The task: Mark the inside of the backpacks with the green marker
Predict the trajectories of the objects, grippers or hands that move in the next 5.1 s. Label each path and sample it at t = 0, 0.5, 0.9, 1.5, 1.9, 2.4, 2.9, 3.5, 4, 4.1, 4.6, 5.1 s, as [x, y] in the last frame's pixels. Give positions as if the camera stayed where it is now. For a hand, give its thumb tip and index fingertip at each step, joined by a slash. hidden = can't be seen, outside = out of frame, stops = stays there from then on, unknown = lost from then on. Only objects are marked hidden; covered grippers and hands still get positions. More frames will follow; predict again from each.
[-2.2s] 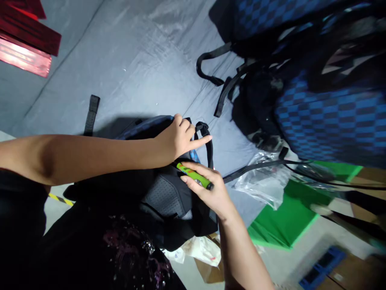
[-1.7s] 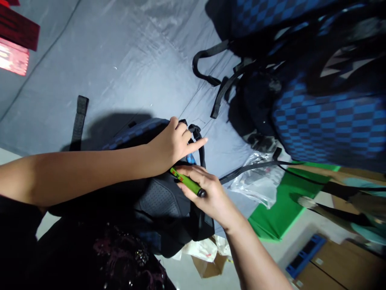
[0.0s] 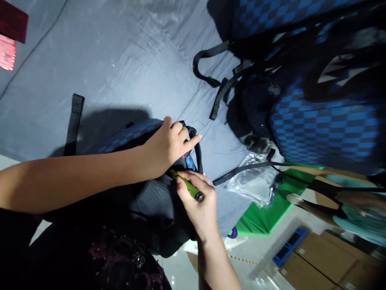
green marker: [188, 185] [190, 186] [186, 184] [185, 183] [185, 184] [188, 185] [166, 198] [158, 193] [140, 184] [138, 183] [140, 177] [141, 172]
blue checkered backpack: [145, 192] [147, 193] [146, 190] [145, 190] [146, 190] [147, 194] [156, 206] [166, 211] [168, 210] [168, 210] [166, 208] [165, 206]
left hand: [183, 147]/[199, 135] [180, 152]/[200, 135] [184, 149]/[200, 135] [182, 150]/[200, 136] [182, 149]/[199, 134] [181, 152]/[198, 136] [141, 167]/[185, 128] [130, 153]/[176, 124] [126, 152]/[162, 120] [127, 151]/[162, 120] [126, 147]/[161, 117] [125, 148]/[160, 117]
right hand: [179, 179]/[177, 176] [177, 178]/[174, 172] [177, 180]/[173, 173] [178, 182]/[174, 173] [177, 181]/[174, 172] [178, 182]/[174, 175] [158, 193]/[154, 182] [152, 193]/[148, 182] [132, 186]/[127, 174] [129, 185]/[124, 172] [135, 177]/[132, 165] [135, 175]/[132, 166]

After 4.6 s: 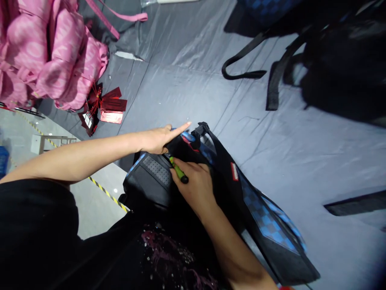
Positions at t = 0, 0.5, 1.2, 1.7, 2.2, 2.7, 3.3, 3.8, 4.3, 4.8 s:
blue checkered backpack: [208, 205] [207, 205] [209, 203] [211, 202] [211, 202] [210, 202] [208, 199] stops

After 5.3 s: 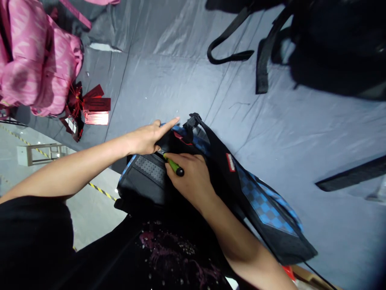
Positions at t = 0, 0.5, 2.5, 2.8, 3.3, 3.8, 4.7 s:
green marker: [174, 165] [174, 165] hidden hidden hidden outside [183, 150]
blue checkered backpack: [204, 193] [203, 194] [200, 179] [197, 185] [190, 178] [183, 185] [197, 194]
left hand: [158, 147]/[177, 119] [158, 147]/[177, 119] [172, 139]/[186, 111] [174, 139]/[185, 114] [172, 134]/[183, 111] [175, 134]/[186, 109] [165, 158]/[156, 136]
right hand: [164, 164]/[160, 157] [165, 164]/[160, 156] [374, 192]/[382, 194] outside [381, 198]/outside outside [189, 152]/[180, 153]

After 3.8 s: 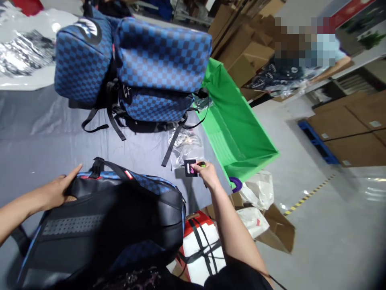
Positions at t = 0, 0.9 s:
green marker: [202, 164] [88, 196]
left hand: [77, 188]/[80, 166] [70, 213]/[51, 199]
right hand: [190, 163]/[192, 167] [92, 194]/[87, 199]

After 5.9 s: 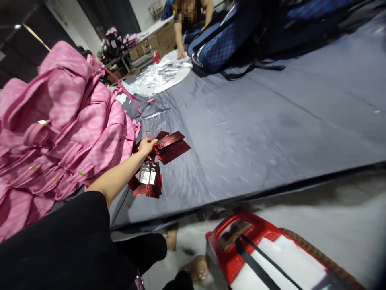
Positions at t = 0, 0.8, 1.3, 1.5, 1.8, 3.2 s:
green marker: hidden hidden [194, 125] [196, 127] [200, 129] [234, 120]
bunch of red hang tags: [157, 160] [158, 155] [170, 146] [168, 152] [172, 153] [203, 145]
left hand: [155, 140]/[151, 141] [169, 129]/[168, 129] [187, 139]/[190, 134] [185, 142]/[186, 140] [187, 141]/[187, 147] [156, 167]/[156, 164]

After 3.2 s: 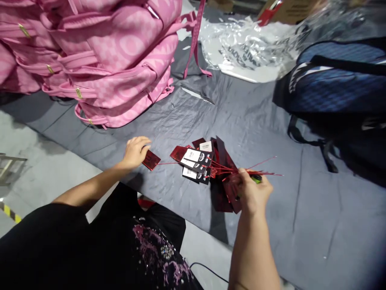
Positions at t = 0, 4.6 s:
green marker: [256, 178] outside
left hand: [153, 147]/[156, 144] [4, 100]/[13, 96]
right hand: [237, 166]/[241, 170] outside

